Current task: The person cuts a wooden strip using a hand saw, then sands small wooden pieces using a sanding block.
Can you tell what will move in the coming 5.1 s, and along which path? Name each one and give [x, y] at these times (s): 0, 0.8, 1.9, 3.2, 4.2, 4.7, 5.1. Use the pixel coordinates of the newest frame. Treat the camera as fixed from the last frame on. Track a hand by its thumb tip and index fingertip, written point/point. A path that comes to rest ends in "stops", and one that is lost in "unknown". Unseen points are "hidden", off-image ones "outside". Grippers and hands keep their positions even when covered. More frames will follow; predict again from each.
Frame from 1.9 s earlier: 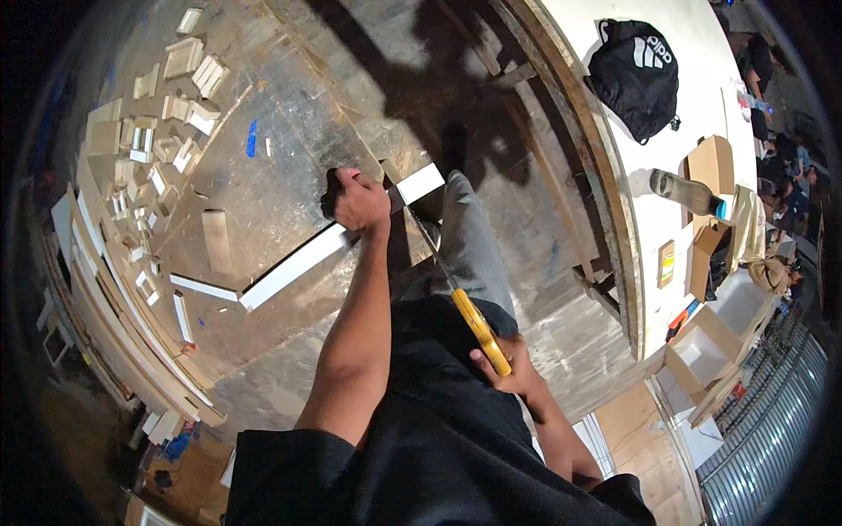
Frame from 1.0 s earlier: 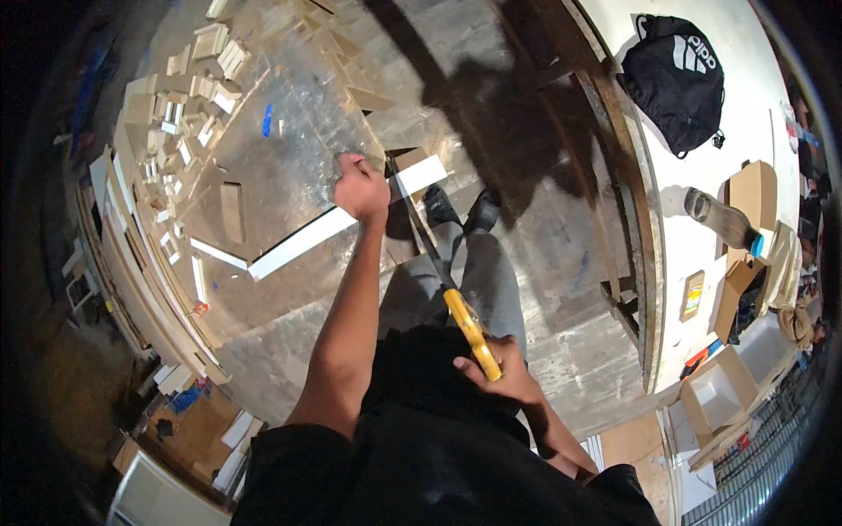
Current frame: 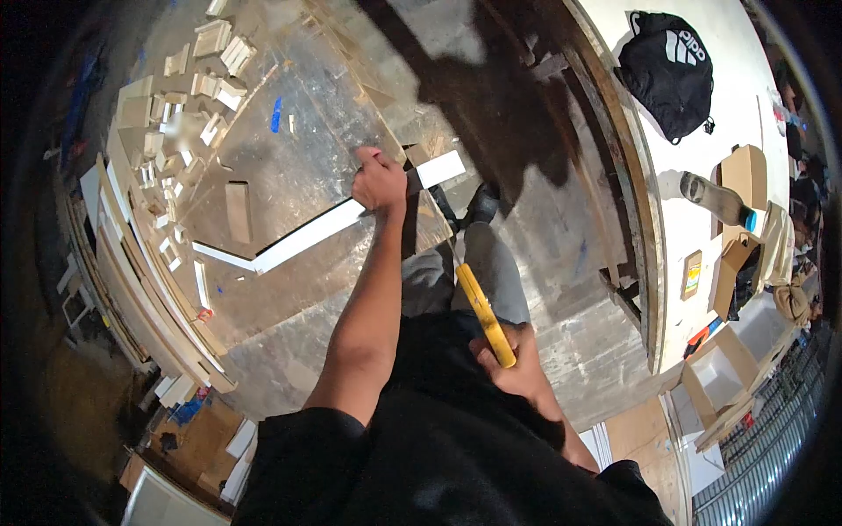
hand saw with yellow handle: [462, 263] [466, 279] [442, 252] [444, 252] [432, 138] stops
right hand: [475, 347]/[484, 351] [478, 364]/[490, 365] [460, 333]/[478, 340] [451, 341]/[477, 350] [444, 156]/[453, 167] [442, 150]/[448, 162] [445, 150]/[451, 161]

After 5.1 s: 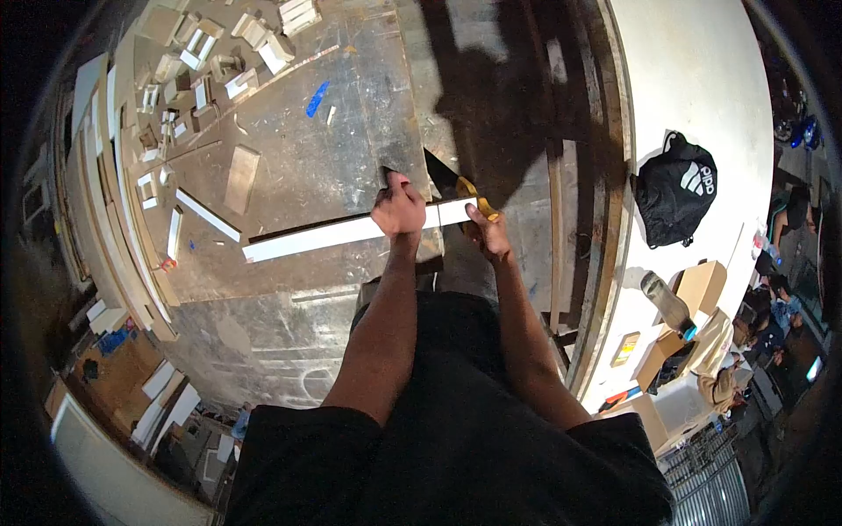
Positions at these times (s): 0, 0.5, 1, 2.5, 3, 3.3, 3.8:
hand saw with yellow handle: [459, 184] [464, 188] [525, 223] [508, 263] [504, 266] [497, 273] [475, 263]
long white wooden strip: [355, 230] [355, 229] [340, 231] [309, 234] stops
small white wooden block: hidden hidden [509, 233] [495, 292] [437, 245] [431, 234] [423, 206]
left hand: [402, 185]/[403, 181] [403, 187]/[403, 184] [401, 184]/[398, 181] [484, 303]/[483, 285] [441, 242]/[446, 229] [429, 240]/[435, 220] [428, 198]/[413, 181]
right hand: [470, 206]/[470, 215] [470, 211]/[474, 223] [520, 234]/[516, 240] [485, 300]/[489, 290] [494, 291]/[490, 296] [495, 306]/[490, 313] [482, 310]/[480, 319]

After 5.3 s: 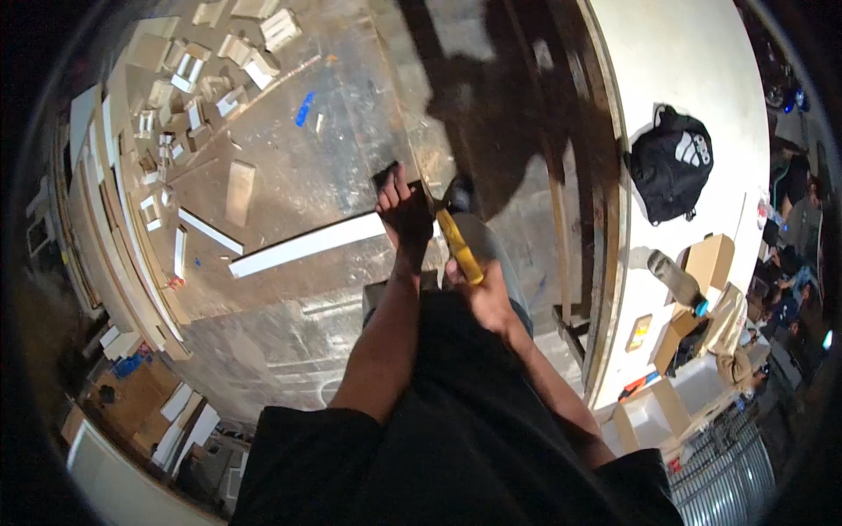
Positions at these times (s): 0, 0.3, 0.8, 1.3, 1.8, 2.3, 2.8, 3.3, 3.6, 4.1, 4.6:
hand saw with yellow handle: [445, 221] [459, 237] [484, 239] [459, 245] [449, 247] [458, 242] [440, 217] [438, 215] [444, 209] [447, 204] [453, 204]
small white wooden block: hidden hidden [433, 223] [422, 207] [427, 228] hidden hidden hidden hidden [427, 222] [431, 241]
left hand: [415, 189]/[400, 165] [419, 191]/[402, 168] [413, 192]/[399, 170] [411, 191]/[401, 174] [412, 190]/[399, 175] [409, 190]/[398, 173] [414, 193]/[406, 179] [414, 193]/[403, 177] [406, 189]/[396, 176] [411, 198]/[410, 194] [439, 250]/[430, 232]
right hand: [451, 258]/[461, 280] [463, 281]/[468, 297] [483, 269]/[485, 283] [470, 282]/[472, 305] [458, 294]/[465, 316] [471, 279]/[472, 290] [448, 260]/[455, 284] [432, 232]/[443, 245] [443, 223]/[443, 241] [429, 234]/[437, 228] [446, 242]/[448, 234]

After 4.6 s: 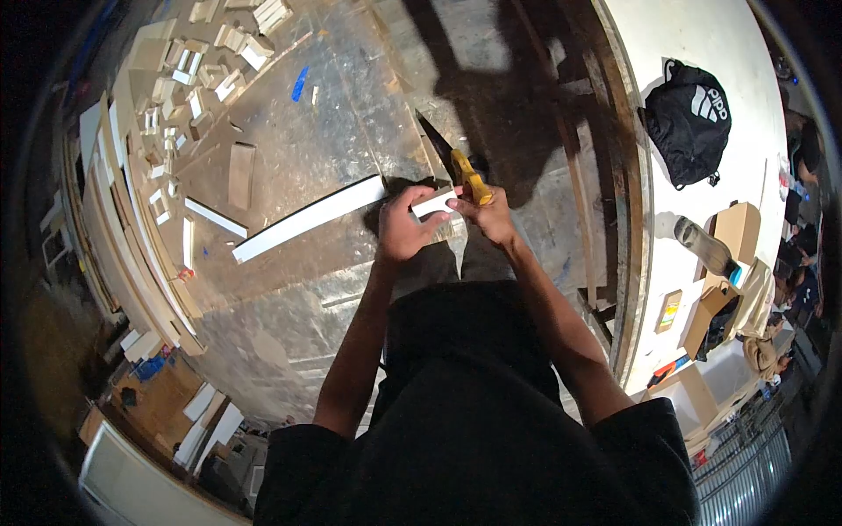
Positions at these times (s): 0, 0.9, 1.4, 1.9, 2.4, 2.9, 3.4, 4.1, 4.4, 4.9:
hand saw with yellow handle: [457, 162] [461, 193] [460, 186] [453, 191] [461, 185] [492, 184] [493, 188] [453, 161] [464, 170] [452, 153]
small white wooden block: [434, 203] [423, 184] [420, 182] [425, 178] [423, 171] [412, 176] [416, 171] [423, 158] [418, 151] [409, 139]
left hand: [443, 210]/[432, 191] [408, 201]/[424, 174] [411, 193]/[428, 173] [410, 197]/[423, 171] [409, 187]/[420, 165] [417, 172]/[395, 161] [401, 144]/[402, 128] [420, 140]/[412, 124] [409, 137]/[402, 121] [415, 134]/[404, 120]
right hand: [451, 202]/[454, 195] [473, 248]/[482, 264] [470, 226]/[474, 249] [453, 239]/[463, 258] [467, 219]/[470, 240] [498, 211]/[500, 231] [498, 224]/[497, 241] [466, 185]/[476, 210] [482, 187]/[483, 209] [461, 178]/[463, 199]

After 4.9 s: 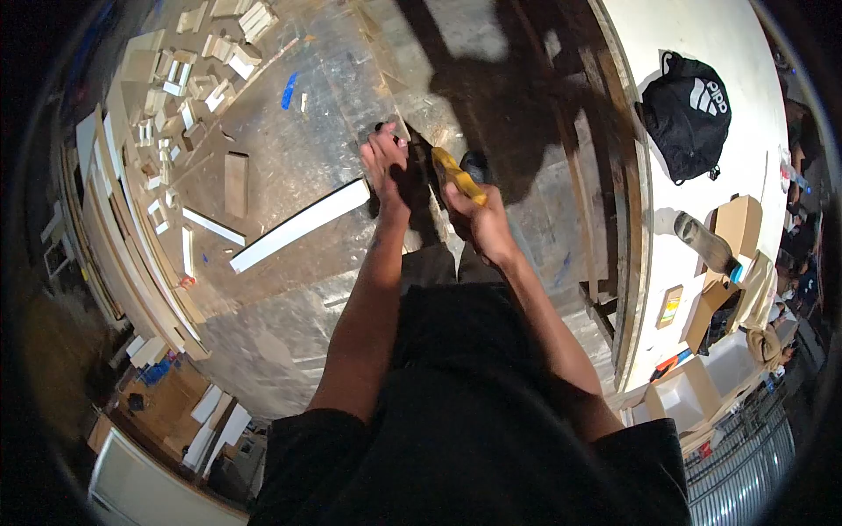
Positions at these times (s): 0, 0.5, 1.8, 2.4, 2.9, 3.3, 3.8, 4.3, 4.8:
hand saw with yellow handle: [441, 160] [483, 166] [390, 247] [262, 302] [278, 255] [303, 234] [293, 226] [308, 213] [250, 245]
small white wooden block: [399, 145] [415, 169] [429, 220] [345, 234] [288, 249] [265, 264] [240, 296] [262, 310] [242, 301]
left hand: [405, 140]/[393, 126] [410, 146]/[404, 143] [419, 184]/[413, 197] [317, 193]/[345, 216] [271, 235]/[293, 241] [265, 265]/[254, 243] [247, 301]/[222, 292] [255, 308]/[244, 298] [236, 300]/[234, 293]
right hand: [450, 186]/[454, 207] [494, 171]/[498, 191] [443, 211]/[458, 218] [400, 238]/[405, 236] [385, 258]/[398, 260] [405, 266]/[406, 255] [406, 264]/[405, 242] [417, 264]/[409, 238] [367, 261]/[373, 248]

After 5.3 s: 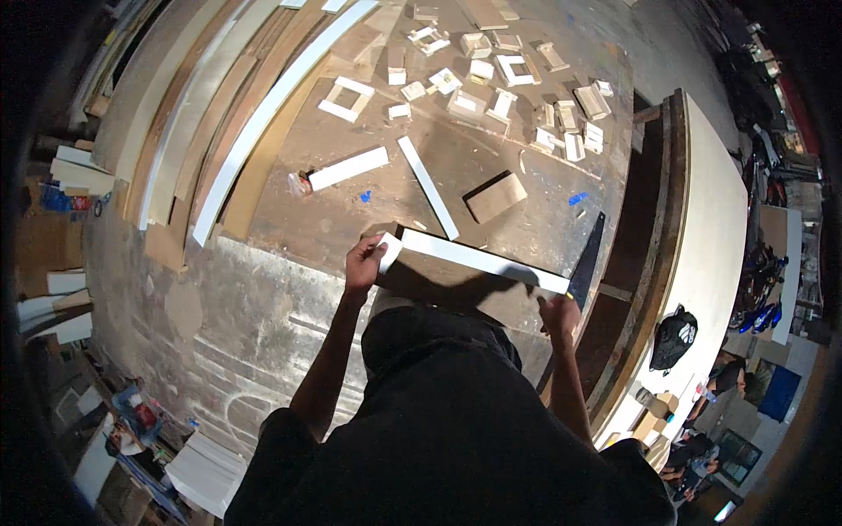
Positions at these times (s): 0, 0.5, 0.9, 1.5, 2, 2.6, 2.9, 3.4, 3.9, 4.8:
hand saw with yellow handle: [584, 266] [551, 264] stops
small white wooden block: [387, 251] [372, 248] [377, 231] [364, 228] [360, 220] [360, 218] [353, 207] [364, 202] [364, 200] [374, 196]
short narrow white-faced wooden strip: [428, 187] [417, 176] [449, 216] [437, 239] [437, 234] [434, 236] [449, 238] [434, 241] [437, 239] [444, 242]
left hand: [385, 247]/[385, 236] [369, 241]/[368, 230] [373, 231]/[372, 217] [362, 223]/[355, 208] [355, 216]/[351, 203] [350, 213]/[350, 197] [358, 214]/[354, 192] [367, 207]/[346, 175] [353, 201]/[343, 176] [359, 197]/[355, 175]
right hand: [539, 299]/[550, 310] [434, 207]/[437, 191] [473, 248]/[457, 231] [472, 290]/[450, 258] [473, 297]/[457, 263] [465, 302]/[457, 277] [465, 294]/[451, 270] [445, 294]/[440, 253] [451, 289]/[446, 249] [456, 289]/[453, 248]

